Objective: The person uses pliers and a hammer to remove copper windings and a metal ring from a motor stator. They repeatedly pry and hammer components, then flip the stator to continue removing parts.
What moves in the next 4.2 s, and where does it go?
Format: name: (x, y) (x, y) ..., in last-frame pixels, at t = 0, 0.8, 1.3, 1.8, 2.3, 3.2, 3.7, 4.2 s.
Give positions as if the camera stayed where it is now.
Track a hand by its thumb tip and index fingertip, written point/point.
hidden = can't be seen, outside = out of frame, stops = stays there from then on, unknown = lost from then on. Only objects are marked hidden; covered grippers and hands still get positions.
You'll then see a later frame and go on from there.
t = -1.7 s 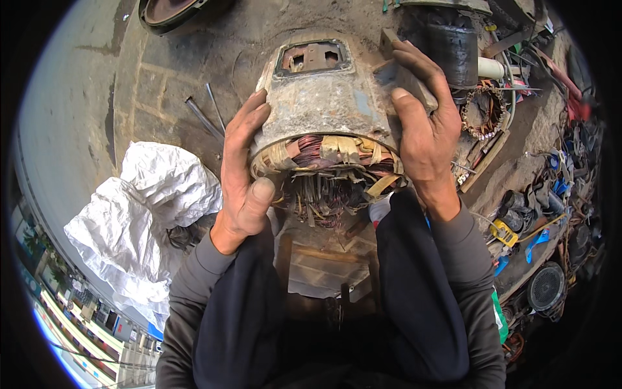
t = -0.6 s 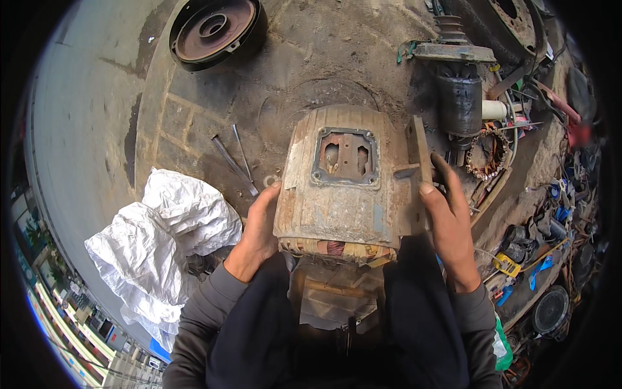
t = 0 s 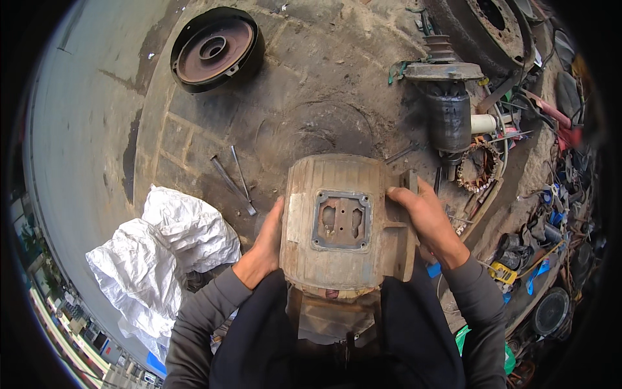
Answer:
motor stator in cylindrical metal housing: (340, 224) (318, 124) (337, 121) (339, 176) (322, 185) (316, 189) (324, 191) (324, 191)
left hand: (284, 194)/(310, 201) (235, 120)/(258, 108) (253, 102)/(274, 91) (263, 145)/(283, 119) (244, 159)/(257, 141) (221, 179)/(230, 171) (234, 172)/(219, 173) (227, 173)/(214, 173)
right hand: (393, 193)/(389, 187) (397, 168)/(403, 140) (393, 184)/(405, 161) (376, 225)/(386, 205) (360, 239)/(375, 207) (411, 219)/(415, 206) (413, 222)/(422, 222) (417, 223)/(425, 220)

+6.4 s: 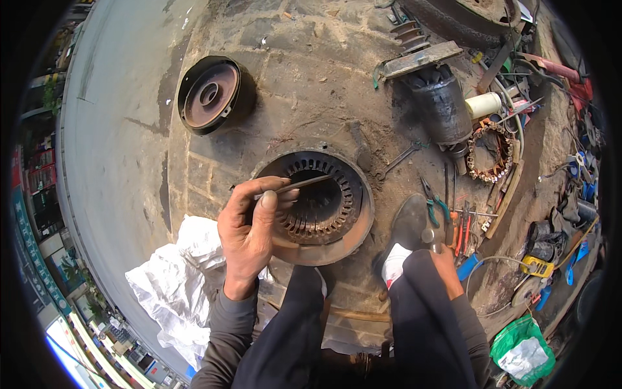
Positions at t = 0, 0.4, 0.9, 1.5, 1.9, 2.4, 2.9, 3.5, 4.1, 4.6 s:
thin steel punch rod: (294, 186) (298, 179) (334, 197) (348, 183) (353, 176) (359, 168) (358, 164) (358, 164) (354, 164) (351, 164)
hammer with cylindrical steel head: (433, 236) (441, 242) (454, 215) (441, 192) (381, 187) (420, 178) (452, 228) (427, 168) (364, 167) (383, 172)
left hand: (271, 195)/(277, 181) (276, 192)/(277, 182) (313, 198)/(324, 185) (329, 187)/(337, 173) (328, 186)/(337, 169) (331, 183)/(336, 165) (331, 180)/(335, 164) (334, 180)/(335, 165) (334, 174)/(331, 160) (333, 176)/(330, 163)
right hand: (425, 251)/(429, 246) (436, 243)/(439, 248) (444, 241)/(446, 240) (428, 249)/(429, 236) (406, 242)/(415, 223) (418, 254)/(411, 232) (406, 245)/(411, 222) (423, 239)/(417, 217) (394, 220)/(409, 214) (393, 227)/(404, 216)

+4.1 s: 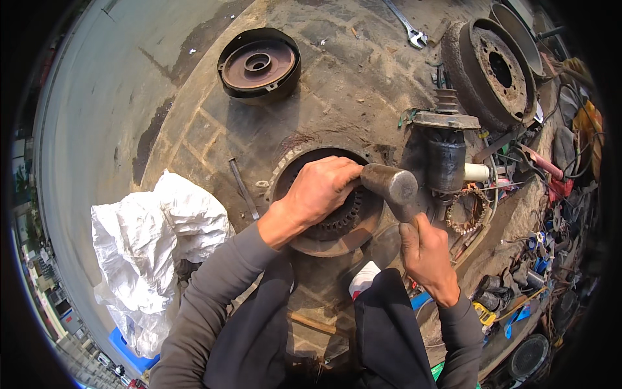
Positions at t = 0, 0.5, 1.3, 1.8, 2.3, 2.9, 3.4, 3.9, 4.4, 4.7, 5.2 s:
thin steel punch rod: (362, 180) (360, 179) (346, 176) (357, 190) (366, 188) (367, 188) (365, 185) (366, 186) (365, 186) (365, 186) (350, 191)
hammer with cylindrical steel head: (391, 185) (407, 193) (421, 191) (415, 195) (406, 203) (426, 231) (402, 182) (421, 200) (421, 225) (429, 218) (417, 184)
left hand: (358, 182)/(363, 170) (357, 183)/(360, 172) (347, 178)/(362, 169) (348, 188)/(365, 180) (353, 188)/(371, 179) (352, 189)/(366, 179) (353, 187)/(365, 175) (356, 189)/(365, 180) (357, 188)/(365, 178) (357, 188)/(364, 177) (344, 188)/(356, 182)
right hand: (403, 233)/(412, 232) (403, 237)/(411, 232) (419, 239)/(413, 243) (413, 246)/(412, 247) (410, 253)/(416, 248) (411, 253)/(414, 234) (414, 238)/(418, 234) (410, 246)/(417, 239) (405, 248)/(408, 239) (405, 244)/(414, 239) (413, 240)/(413, 246)

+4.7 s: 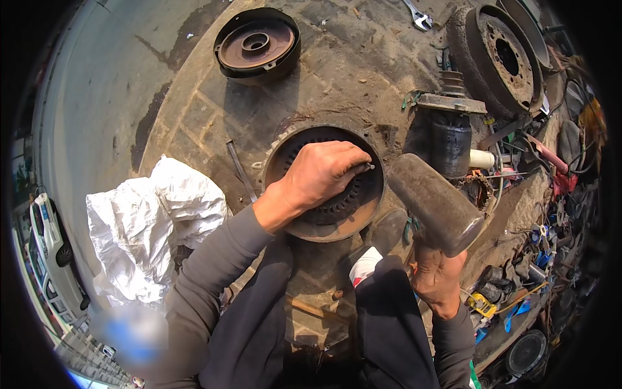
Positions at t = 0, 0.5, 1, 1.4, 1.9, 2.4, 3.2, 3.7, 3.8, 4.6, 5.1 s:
thin steel punch rod: (367, 167) (351, 173) (335, 172) (344, 184) (353, 187) (358, 182) (366, 175) (367, 174) (367, 174) (360, 171) (348, 177)
hammer with cylindrical steel head: (434, 203) (422, 167) (419, 171) (420, 173) (415, 176) (395, 199) (400, 185) (425, 205) (431, 229) (398, 200) (381, 179)
left hand: (359, 169)/(366, 158) (345, 170)/(357, 163) (324, 184)/(331, 174) (332, 192)/(344, 183) (342, 181)/(360, 174) (353, 183)/(370, 172) (364, 180)/(368, 168) (364, 176)/(365, 165) (363, 177)/(363, 166) (358, 174)/(358, 164) (353, 174)/(358, 161)
right hand: (409, 230)/(419, 224) (417, 226)/(417, 232) (418, 226)/(415, 234) (422, 224)/(415, 235) (416, 230)/(414, 236) (408, 249)/(417, 238) (412, 241)/(420, 233) (412, 250)/(423, 228) (403, 248)/(416, 229) (402, 235)/(411, 224) (397, 227)/(407, 223)

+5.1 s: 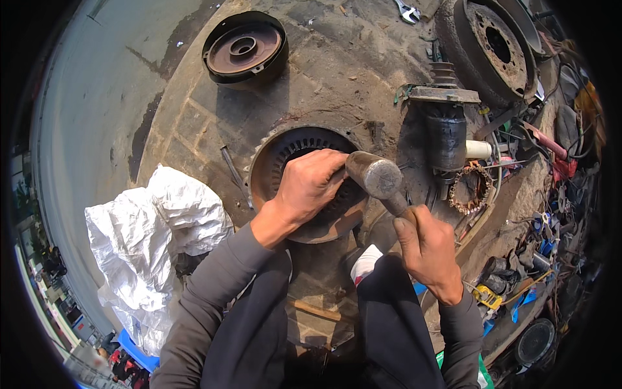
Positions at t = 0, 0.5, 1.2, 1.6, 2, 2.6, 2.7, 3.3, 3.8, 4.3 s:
thin steel punch rod: (340, 176) (324, 185) (335, 192) (348, 188) (360, 183) hidden hidden hidden (357, 180) (351, 179)
hammer with cylindrical steel head: (375, 176) (422, 167) (415, 170) (393, 213) (435, 241) (421, 189) (454, 205) (399, 178) (395, 193) (413, 234)
left hand: (346, 172)/(350, 159) (327, 180)/(338, 172) (324, 189)/(344, 177) (343, 185)/(360, 171) (341, 186)/(360, 171) (357, 186)/(366, 172) (359, 185)/(367, 172) (357, 182)/(363, 171) (341, 188)/(355, 169) (342, 184)/(352, 169)
right hand: (394, 224)/(404, 219) (423, 221)/(413, 228) (418, 224)/(413, 230) (398, 249)/(407, 238) (403, 266)/(418, 245) (426, 236)/(427, 226) (424, 237)/(424, 225) (415, 222)/(417, 216) (409, 246)/(419, 232) (397, 255)/(409, 238)

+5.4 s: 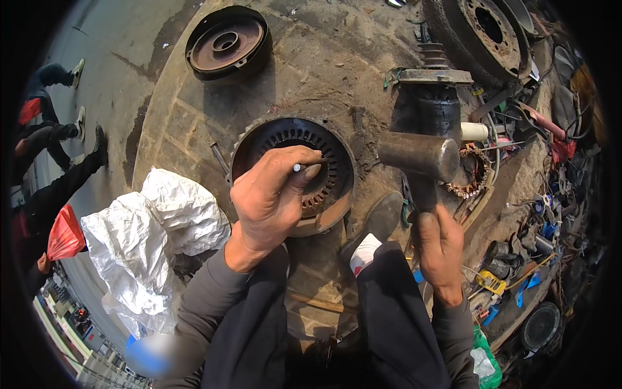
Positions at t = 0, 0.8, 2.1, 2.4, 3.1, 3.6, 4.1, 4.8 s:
thin steel punch rod: (299, 167) (337, 191) (350, 181) (349, 186) (353, 180) (357, 175) (356, 172) (347, 178)
hammer with cylindrical steel head: (418, 157) (399, 191) (423, 253) (383, 194) (391, 193) (452, 216) (404, 191) (399, 204)
left hand: (313, 167)/(313, 155) (332, 190)/(341, 177) (348, 185)/(350, 165) (348, 186)/(350, 167) (343, 209)/(342, 169) (343, 212)/(340, 167) (345, 210)/(338, 166) (345, 223)/(331, 172)
right hand: (419, 214)/(416, 221) (402, 242)/(410, 233) (392, 265)/(407, 245) (397, 248)/(406, 233) (403, 241)/(411, 230) (425, 245)/(416, 230) (404, 237)/(407, 221) (402, 248)/(404, 233)

